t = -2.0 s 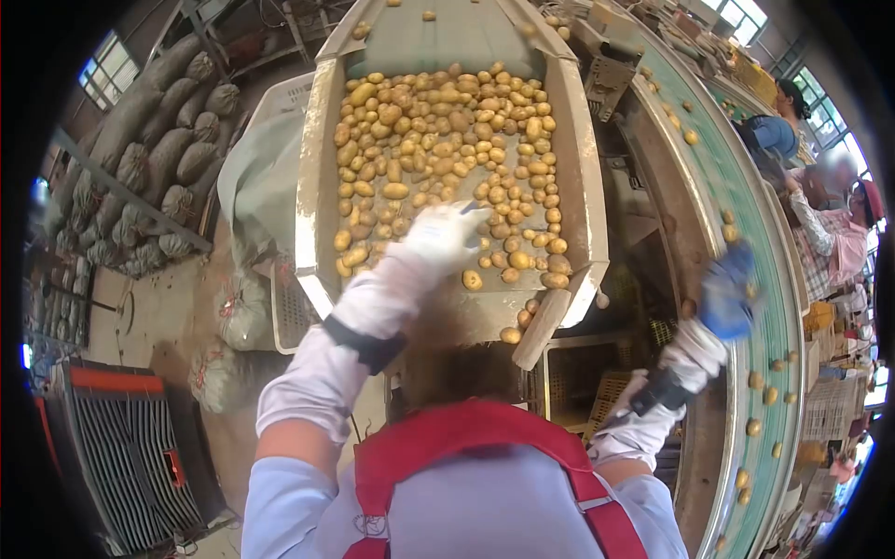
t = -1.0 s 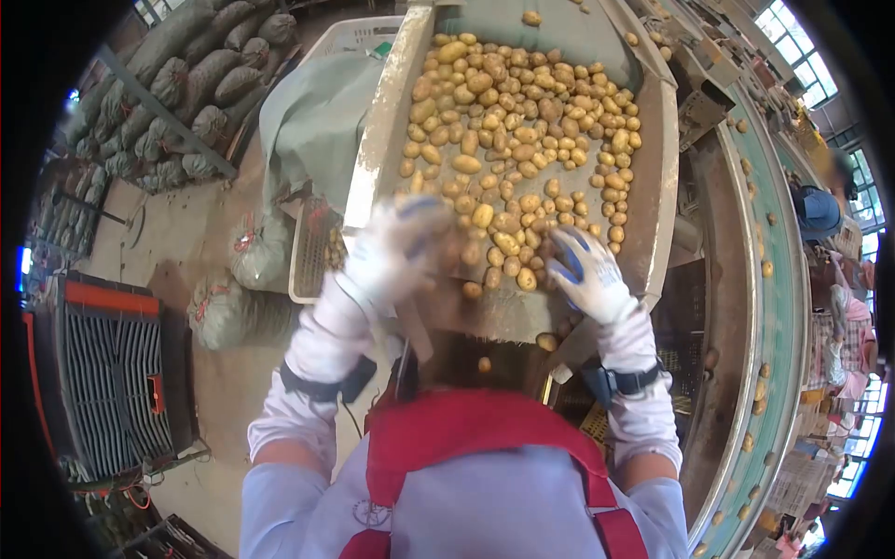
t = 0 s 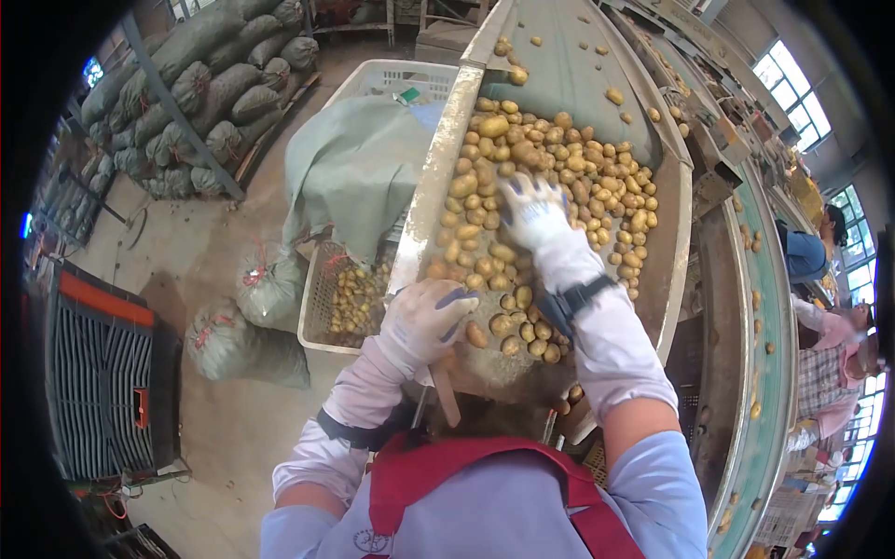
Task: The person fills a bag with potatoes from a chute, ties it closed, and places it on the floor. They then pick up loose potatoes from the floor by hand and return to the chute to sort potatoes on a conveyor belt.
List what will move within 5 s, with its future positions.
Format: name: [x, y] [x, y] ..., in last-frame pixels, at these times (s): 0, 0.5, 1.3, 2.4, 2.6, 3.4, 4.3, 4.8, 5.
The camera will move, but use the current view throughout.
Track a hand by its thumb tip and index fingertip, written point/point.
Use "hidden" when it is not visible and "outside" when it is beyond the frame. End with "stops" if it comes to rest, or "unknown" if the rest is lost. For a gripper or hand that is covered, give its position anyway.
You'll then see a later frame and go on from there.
pile of small potatoes: [545, 210] [559, 204] [564, 237] [571, 230] [567, 218] [556, 226] [603, 247] [590, 254] [593, 270]
handful of yellow potatoes: hidden hidden hidden hidden hidden [566, 239] [723, 384] [767, 442] hidden
left hand: [458, 319]/[475, 303] [458, 322]/[477, 307] [464, 316]/[486, 299] [521, 263]/[536, 249] [504, 254]/[523, 235] [499, 220]/[512, 203] [644, 378]/[668, 354] [557, 342]/[568, 287] [556, 374]/[574, 324]
right hand: [506, 215]/[501, 183] [469, 220]/[470, 200] [559, 290]/[557, 264] [670, 320]/[685, 295] [558, 289]/[568, 257] [562, 248]/[577, 225] [654, 354]/[656, 332] [775, 444]/[782, 411] [698, 322]/[689, 291]

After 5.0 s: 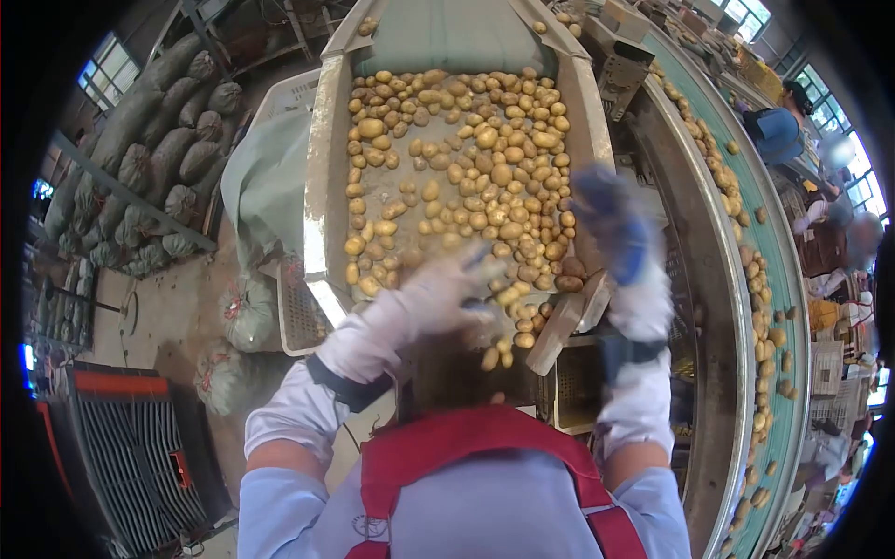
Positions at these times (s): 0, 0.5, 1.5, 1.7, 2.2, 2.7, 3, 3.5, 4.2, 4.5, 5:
pile of small potatoes: [468, 189] [452, 178] [494, 181] [489, 185] [493, 195] [471, 186] [491, 199] [509, 205] [461, 239] [434, 240] [428, 221]
handful of yellow potatoes: hidden hidden [554, 160] [556, 181] [560, 200] [509, 260] [662, 268] hidden hidden hidden hidden
left hand: [483, 310]/[489, 254] [459, 339]/[469, 298] [479, 211]/[481, 192] [465, 230]/[458, 206] [458, 277]/[460, 257] [457, 259]/[452, 224] [452, 265]/[450, 201] [473, 245]/[479, 190] [404, 173]/[403, 135] [351, 140]/[351, 104] [338, 130]/[333, 99]
right hand: [626, 206]/[605, 176] [486, 279]/[478, 245] [531, 182]/[539, 159] [535, 197]/[546, 182] [546, 223]/[552, 195] [530, 239]/[506, 230] [697, 265]/[670, 233] [571, 178]/[561, 156] [500, 146]/[511, 124] [390, 88]/[397, 70] [387, 109]/[388, 90]

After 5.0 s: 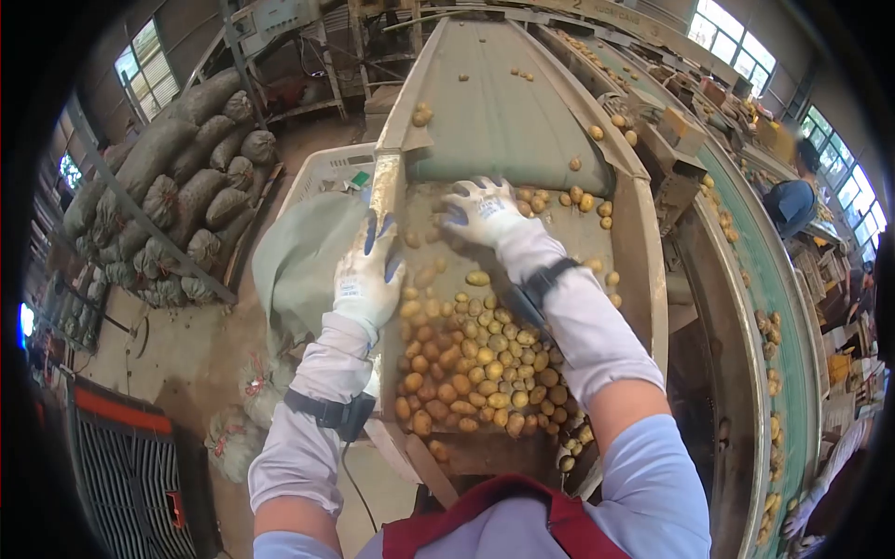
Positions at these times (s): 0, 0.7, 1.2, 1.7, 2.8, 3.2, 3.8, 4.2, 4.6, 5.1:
pile of small potatoes: [482, 363] [495, 359] [487, 359] [502, 359] [486, 360] [489, 367] [493, 382] [529, 369] [529, 380] [547, 391]
handful of yellow potatoes: hidden hidden hidden hidden hidden hidden hidden [614, 306] [600, 348] [587, 379]
left hand: [396, 262]/[391, 223] [398, 262]/[393, 223] [398, 263]/[393, 225] [397, 264]/[393, 222] [398, 265]/[390, 224] [398, 265]/[400, 234] [446, 331]/[452, 310] [436, 302]/[440, 294] [467, 338]/[470, 309] [580, 357]/[579, 316]
right hand: [447, 235]/[448, 208] [514, 229]/[529, 213] [475, 216]/[470, 200] [571, 214]/[581, 199] [468, 252]/[461, 225] [530, 349]/[520, 304] [466, 308]/[471, 281] [618, 305]/[605, 289] [586, 357]/[582, 331] [599, 363]/[579, 351]

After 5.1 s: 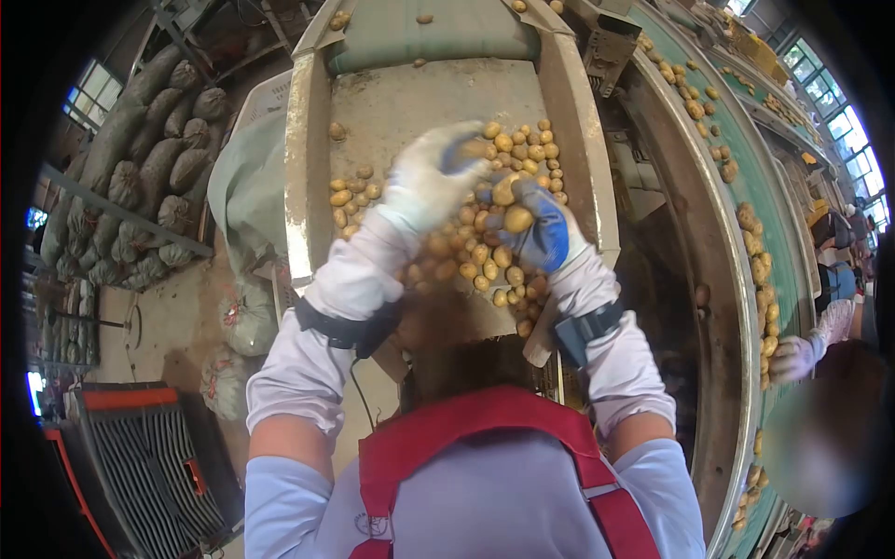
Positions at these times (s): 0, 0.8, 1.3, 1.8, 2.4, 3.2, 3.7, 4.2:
pile of small potatoes: [468, 224] [480, 214] [480, 201] [466, 219] [471, 209] [469, 219] [472, 199] [478, 213]
left hand: [487, 171]/[479, 132] [425, 292]/[430, 216] [437, 278]/[448, 214] [386, 310]/[399, 253] [397, 274]/[397, 225] [436, 300]/[442, 240] [410, 236]/[411, 178] [456, 186]/[457, 141]
right hand: [520, 185]/[499, 178] [616, 185]/[622, 157] [490, 299]/[483, 250] [539, 270]/[524, 221] [541, 245]/[536, 197] [653, 205]/[658, 174] [466, 292]/[457, 251] [474, 165]/[476, 136]

